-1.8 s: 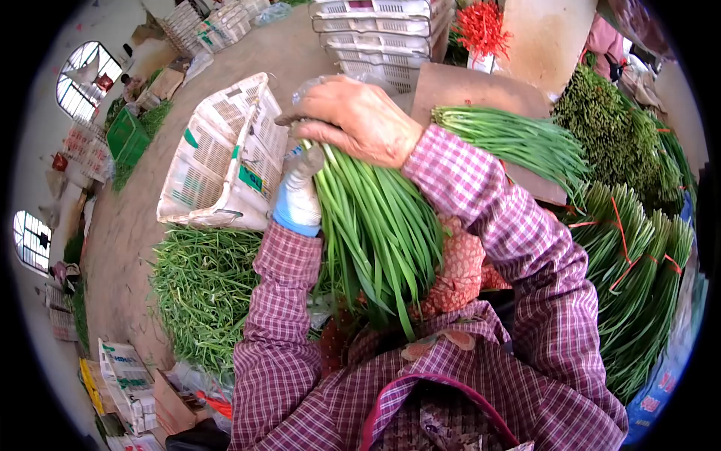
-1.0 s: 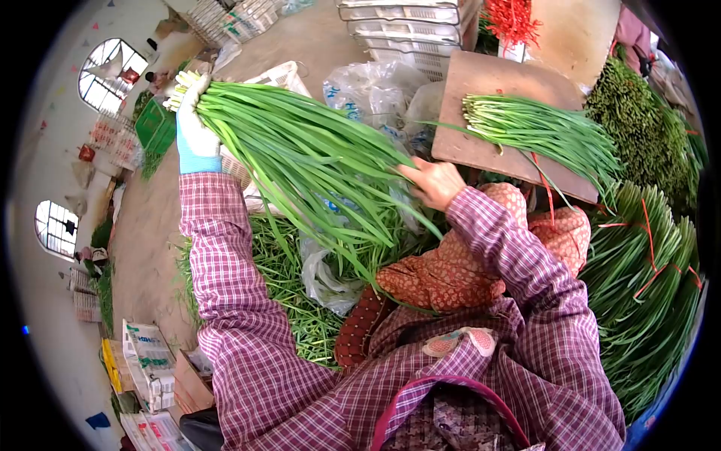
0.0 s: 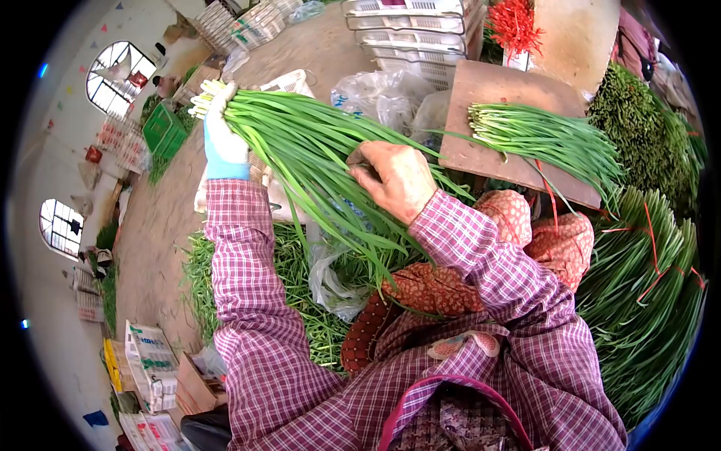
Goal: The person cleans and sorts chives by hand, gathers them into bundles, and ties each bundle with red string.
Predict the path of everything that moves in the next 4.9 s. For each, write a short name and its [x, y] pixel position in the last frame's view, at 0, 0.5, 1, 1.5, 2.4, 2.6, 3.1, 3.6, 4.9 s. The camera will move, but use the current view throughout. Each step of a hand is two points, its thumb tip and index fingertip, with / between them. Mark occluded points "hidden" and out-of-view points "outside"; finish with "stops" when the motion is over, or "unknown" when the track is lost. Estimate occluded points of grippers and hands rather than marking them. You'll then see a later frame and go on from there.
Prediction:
bunch of trimmed chives: [310, 152] [275, 159] [470, 252] [458, 247] [469, 252] [454, 248] [453, 243] [453, 242] [471, 249]
yellowed chive leaf: hidden hidden [470, 247] [453, 238] [479, 184] [436, 187] hidden hidden hidden
left hand: [228, 87]/[236, 82] [351, 113]/[357, 87] [541, 313]/[547, 304] [538, 322]/[555, 307] [531, 311]/[539, 304] [535, 320]/[545, 311] [541, 331]/[550, 314] [535, 330]/[546, 319] [532, 311]/[533, 305]
right hand: [356, 172]/[361, 163] [440, 200]/[447, 190] [532, 218]/[530, 209] [486, 261]/[493, 250] [505, 196]/[504, 182] [478, 247]/[482, 241] [483, 266]/[496, 253] [478, 259]/[492, 249] [528, 194]/[522, 186]

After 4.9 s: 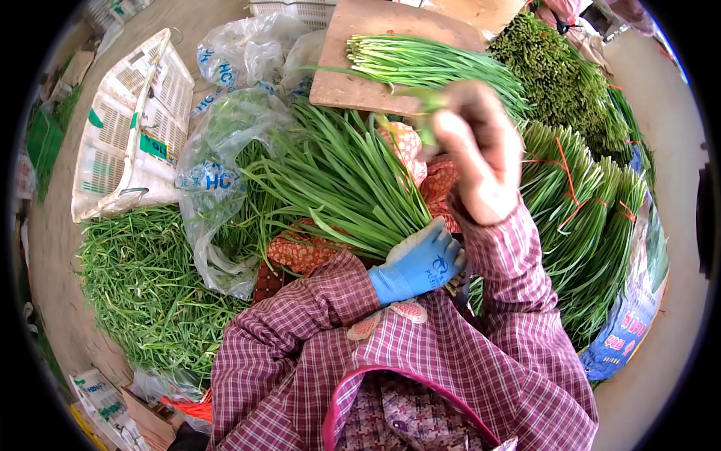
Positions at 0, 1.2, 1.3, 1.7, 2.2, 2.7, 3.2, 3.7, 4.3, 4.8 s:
bunch of trimmed chives: [360, 194] [345, 195] [342, 189] [347, 193] [348, 195] [384, 214] [283, 187] [161, 97] [196, 61] [347, 74]
left hand: [447, 255]/[447, 248] [443, 267]/[448, 251] [445, 266]/[450, 253] [437, 264]/[445, 258] [441, 248]/[446, 245] [402, 208]/[398, 183] [286, 173]/[276, 146] [132, 64]/[138, 49] [100, 27]/outside [133, 38]/[142, 19]
right hand: [441, 116]/[430, 108] [402, 188]/[400, 182] [393, 163]/[382, 153] [353, 140]/[359, 129] [406, 75]/[399, 78] [445, 29]/[437, 32] [475, 3]/[464, 4] [165, 186]/[165, 12] [200, 126]/[204, 40] [363, 77]/[305, 78]

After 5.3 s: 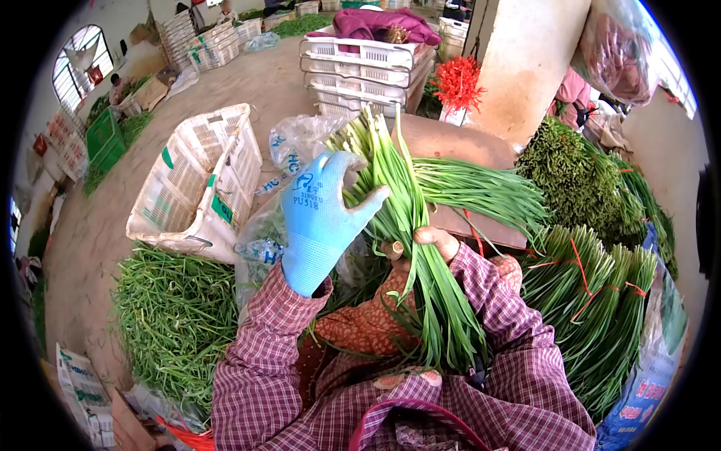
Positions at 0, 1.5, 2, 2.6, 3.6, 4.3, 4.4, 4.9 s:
bunch of trimmed chives: [411, 220] [435, 254] [432, 257] [424, 263] [389, 292] [374, 291] [377, 293] [462, 228]
left hand: [383, 189]/[359, 168] [387, 207]/[374, 180] [387, 204]/[370, 177] [374, 208]/[375, 193] [322, 195]/[342, 205] [266, 220]/[327, 196] [240, 216]/[287, 191] [316, 235]/[356, 214]
right hand: [418, 234]/[381, 231] [454, 279]/[410, 273] [453, 281]/[404, 275] [444, 283]/[402, 289] [391, 312]/[378, 297] [381, 321]/[382, 285] [380, 323]/[382, 279] [449, 281]/[440, 227]

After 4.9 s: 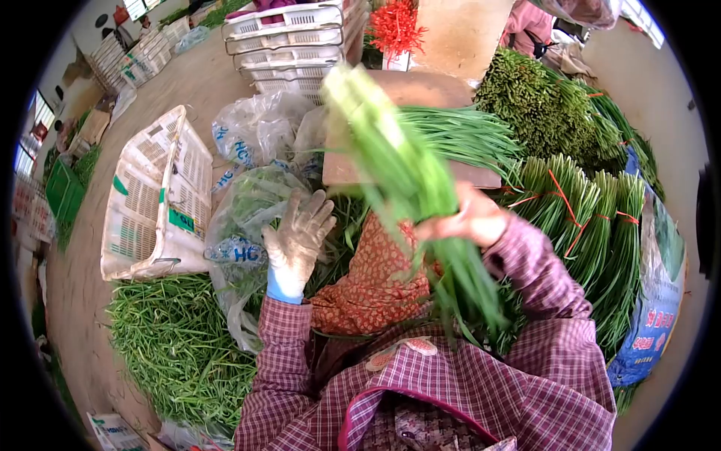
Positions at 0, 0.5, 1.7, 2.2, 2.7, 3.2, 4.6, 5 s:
bunch of trimmed chives: [419, 186] [489, 84] [427, 103] [430, 97] [416, 113] [416, 117] [428, 127] [427, 127]
left hand: [259, 230]/[302, 191] [306, 182]/[307, 170] [376, 122]/[374, 120] [203, 139]/[197, 137] [381, 139]/[385, 132] [386, 140]/[387, 136] [405, 167]/[407, 101] [406, 152]/[407, 102]
right hand: [414, 255]/[393, 188] [505, 99]/[498, 55] [436, 116]/[433, 82] [440, 112]/[437, 84] [427, 127]/[416, 96] [426, 131]/[418, 104] [437, 146]/[423, 101] [433, 144]/[427, 100]

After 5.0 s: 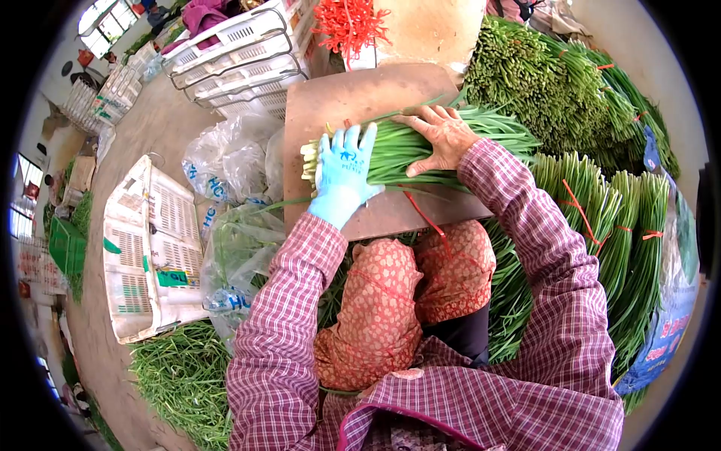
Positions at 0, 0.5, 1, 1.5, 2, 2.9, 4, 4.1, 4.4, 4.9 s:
single chive stalk: hidden hidden [327, 84] outside [398, 121] hidden hidden hidden hidden hidden
left hand: [380, 189]/[370, 125] [378, 189]/[368, 144] [381, 188]/[372, 138] [382, 188]/[376, 135] [381, 189]/[379, 136] [377, 182]/[358, 139] [275, 350]/[280, 358] [296, 362]/[294, 372] [294, 366]/[293, 369] [210, 362]/[215, 357]
right hand: [410, 178]/[396, 117] [325, 138]/[337, 122] [270, 37]/[278, 40] outside [331, 125]/[327, 123] [381, 138]/[379, 117] [300, 338]/[308, 325] [303, 336]/[314, 323] [293, 336]/[303, 325] [300, 330]/[307, 321]

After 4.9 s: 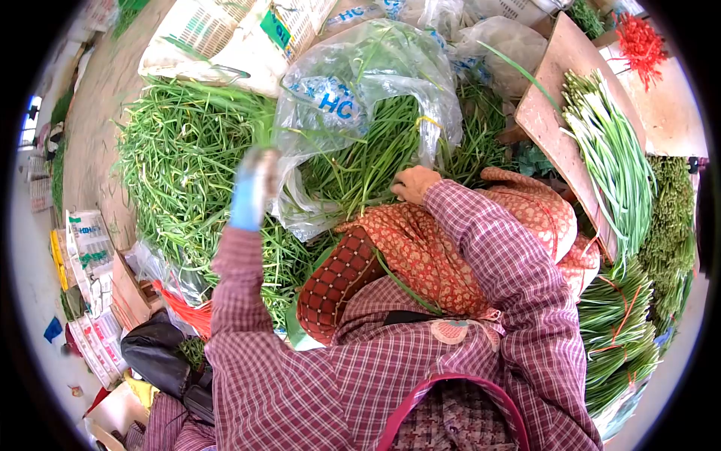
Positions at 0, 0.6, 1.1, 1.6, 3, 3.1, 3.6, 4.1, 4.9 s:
handful of loose chives: [246, 113] [360, 159] [239, 125] [368, 152] [332, 82] [352, 113] [365, 122] [284, 48] [412, 114]
left hand: [271, 148]/[274, 146] [336, 181]/[325, 174] [260, 144]/[271, 154] [350, 184]/[343, 181] [313, 118]/[313, 120] [335, 144]/[321, 141] [362, 163]/[351, 151] [242, 111]/[265, 112] [386, 177]/[373, 164]
right hand: [393, 188]/[401, 185] [392, 188]/[399, 183] [391, 193]/[399, 186] [393, 191]/[402, 186] [399, 201]/[399, 187] [398, 199]/[400, 186] [399, 199]/[400, 190] [403, 196]/[403, 187] [361, 159]/[360, 152]

